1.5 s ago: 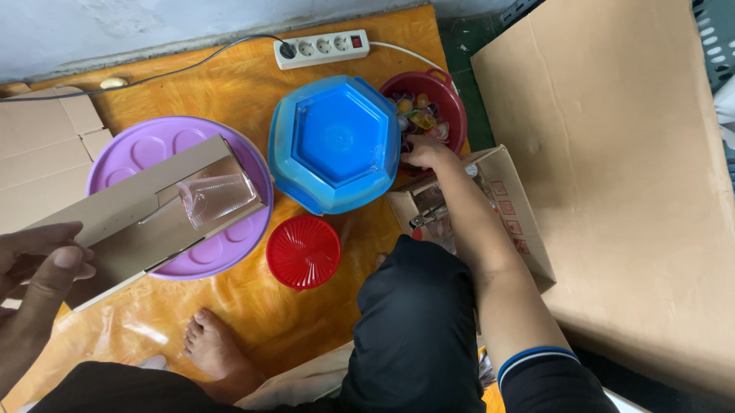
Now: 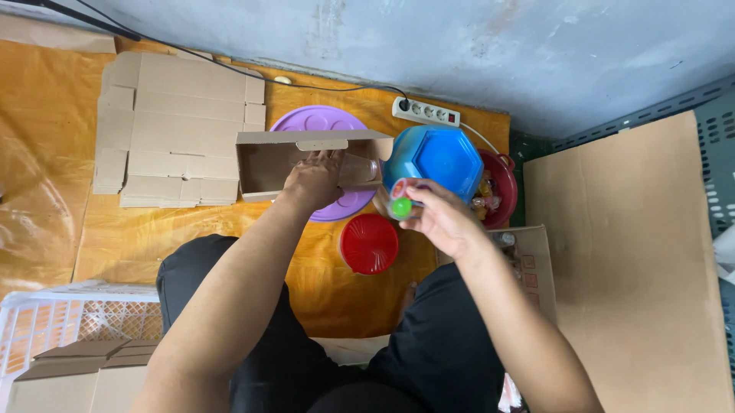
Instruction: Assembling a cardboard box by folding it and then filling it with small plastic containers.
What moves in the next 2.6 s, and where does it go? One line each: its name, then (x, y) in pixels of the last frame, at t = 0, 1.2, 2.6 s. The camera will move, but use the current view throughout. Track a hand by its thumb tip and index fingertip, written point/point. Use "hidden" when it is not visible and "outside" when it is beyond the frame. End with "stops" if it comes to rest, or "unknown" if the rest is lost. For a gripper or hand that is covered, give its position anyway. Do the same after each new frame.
long brown cardboard box: (310, 164) (311, 164) (329, 173)
handful of small jelly cups: (403, 200) (368, 164) (363, 158)
left hand: (341, 195)/(342, 150) (343, 197)/(339, 158) (306, 152)/(299, 170)
right hand: (408, 188)/(403, 182) (383, 174)/(382, 166) (468, 155)/(454, 154)

